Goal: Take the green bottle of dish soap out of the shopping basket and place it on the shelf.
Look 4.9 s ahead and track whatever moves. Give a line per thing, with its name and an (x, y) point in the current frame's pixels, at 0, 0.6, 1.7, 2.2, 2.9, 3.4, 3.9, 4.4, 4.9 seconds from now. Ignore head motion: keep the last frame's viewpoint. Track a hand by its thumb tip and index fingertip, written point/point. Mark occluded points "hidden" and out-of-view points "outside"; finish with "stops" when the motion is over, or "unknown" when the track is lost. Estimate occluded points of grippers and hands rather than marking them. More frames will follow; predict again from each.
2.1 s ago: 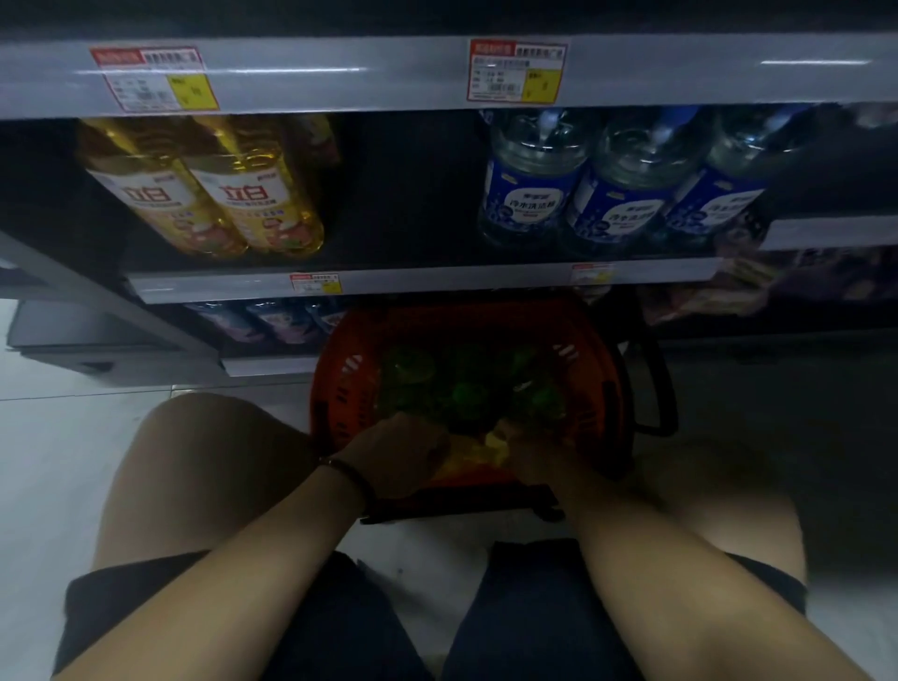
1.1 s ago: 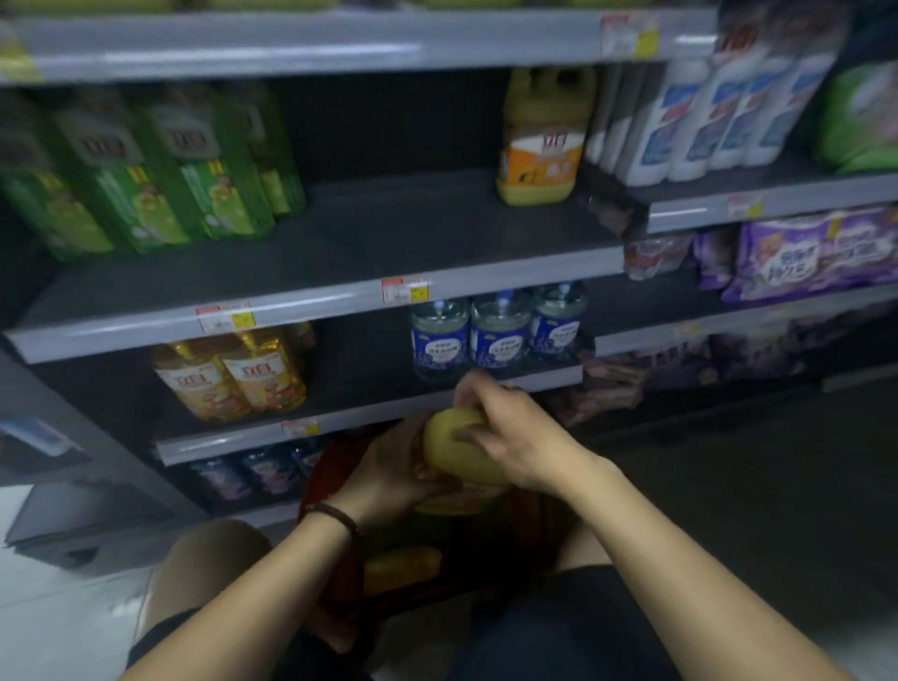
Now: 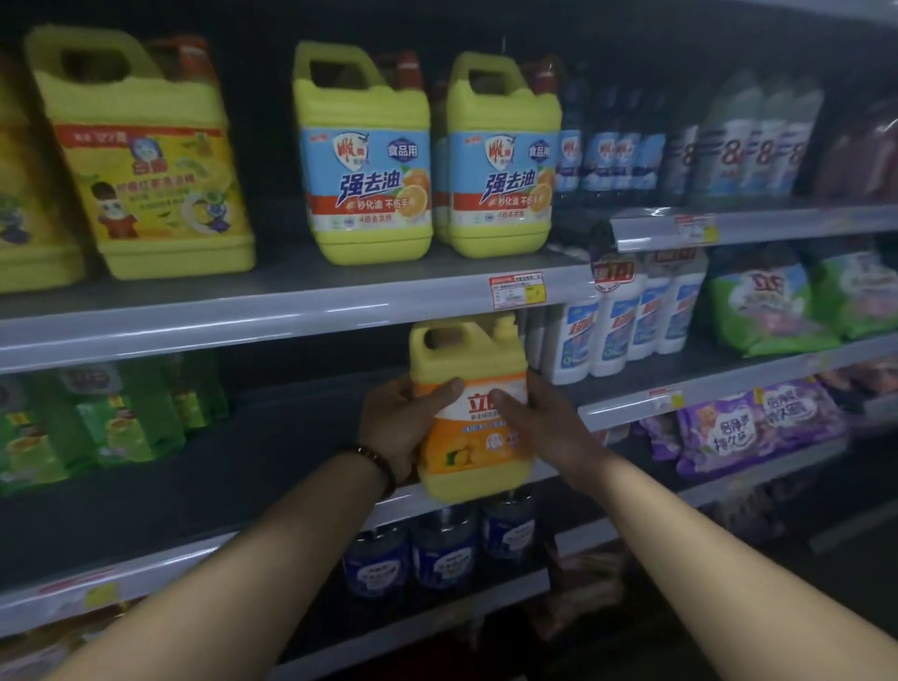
yellow dish soap jug with orange label: (470, 411) (487, 379) stops
yellow dish soap jug with orange label: outside outside outside outside outside outside (301, 594) (359, 424) (389, 392)
left hand: (463, 385)/(454, 380) (483, 377)/(459, 355) unknown
right hand: (494, 390)/(494, 373) (506, 374)/(520, 361) outside outside outside outside (288, 679)/(342, 527) (360, 436)/(382, 400) (368, 439)/(394, 394)

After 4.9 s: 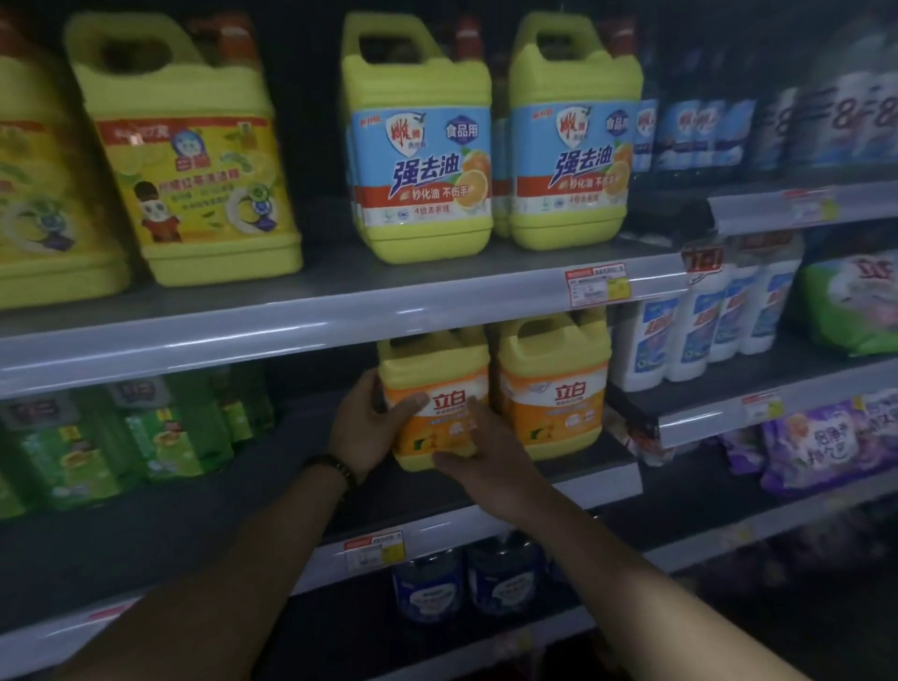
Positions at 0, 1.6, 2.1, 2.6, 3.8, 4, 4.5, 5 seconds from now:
yellow dish soap jug with orange label: (436, 397) (479, 396) stops
right hand: (427, 454)/(451, 403) outside unknown

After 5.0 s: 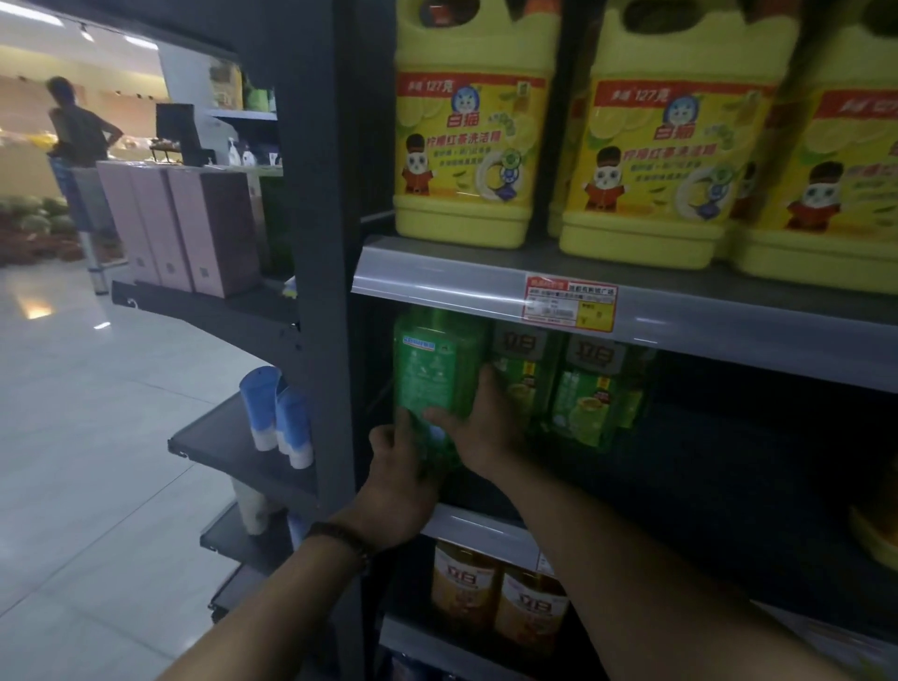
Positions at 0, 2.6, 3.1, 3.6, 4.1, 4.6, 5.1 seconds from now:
green dish soap pump bottle: hidden hidden outside outside outside (547, 473) (525, 405)

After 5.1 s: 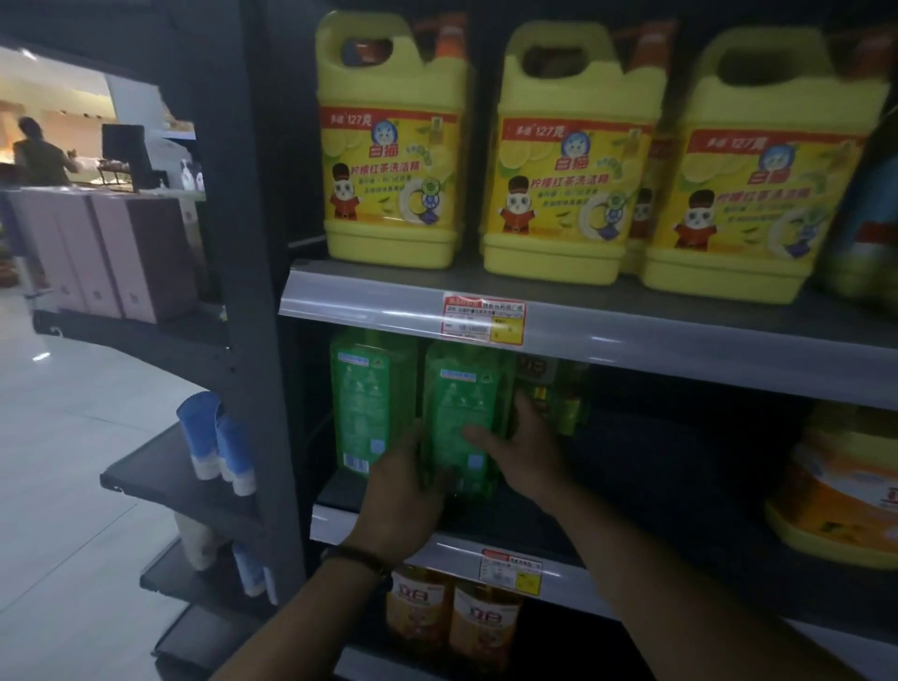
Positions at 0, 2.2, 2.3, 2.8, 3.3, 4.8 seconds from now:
green dish soap pump bottle: (464, 417) hidden hidden hidden (453, 398) (453, 398)
green dish soap pump bottle: hidden outside outside outside outside (568, 457)
right hand: (464, 430)/(485, 396) outside unknown

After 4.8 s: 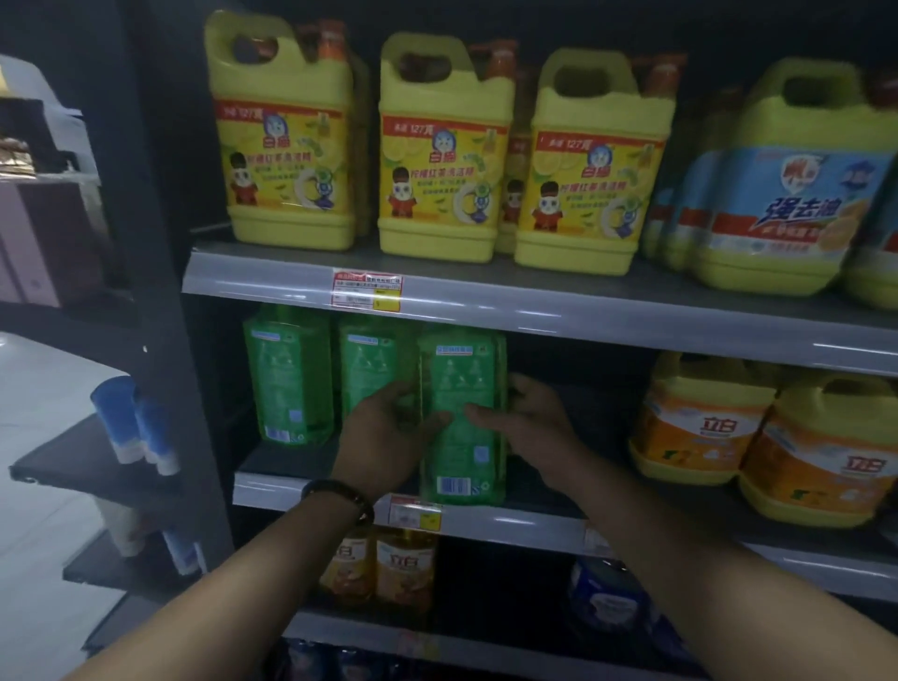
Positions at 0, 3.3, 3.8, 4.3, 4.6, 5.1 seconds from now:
green dish soap pump bottle: (463, 414) (463, 391) stops
green dish soap pump bottle: hidden outside outside (566, 525) (560, 443) (535, 408)
left hand: (443, 411)/(417, 383) outside outside/(566, 655) (586, 501)/(575, 489) (557, 466)/(539, 433) (547, 468)/(531, 415)
right hand: (466, 421)/(475, 392) outside (614, 651)/(642, 631) (587, 545)/(587, 497) (575, 435)/(583, 419) (539, 424)/(552, 395)

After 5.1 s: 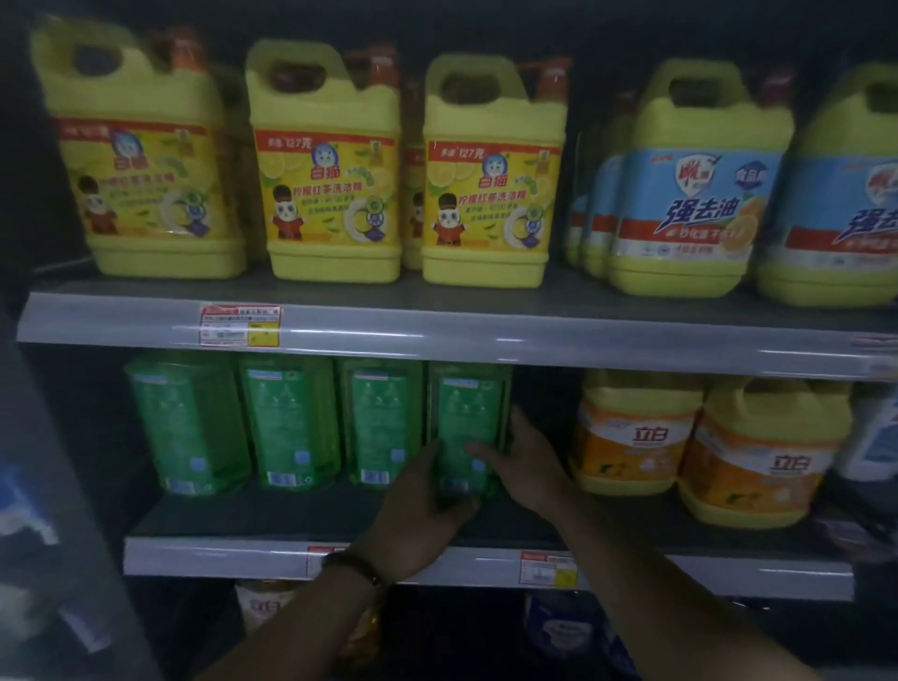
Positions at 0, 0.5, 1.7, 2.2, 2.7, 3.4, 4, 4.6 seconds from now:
green dish soap pump bottle: (467, 428) (463, 417) (464, 448) (464, 448) (464, 448) (464, 448) (464, 448) hidden
green dish soap pump bottle: hidden hidden outside outside outside outside (487, 607) (472, 444)
right hand: (468, 447)/(484, 413) (467, 432)/(481, 407) outside unknown

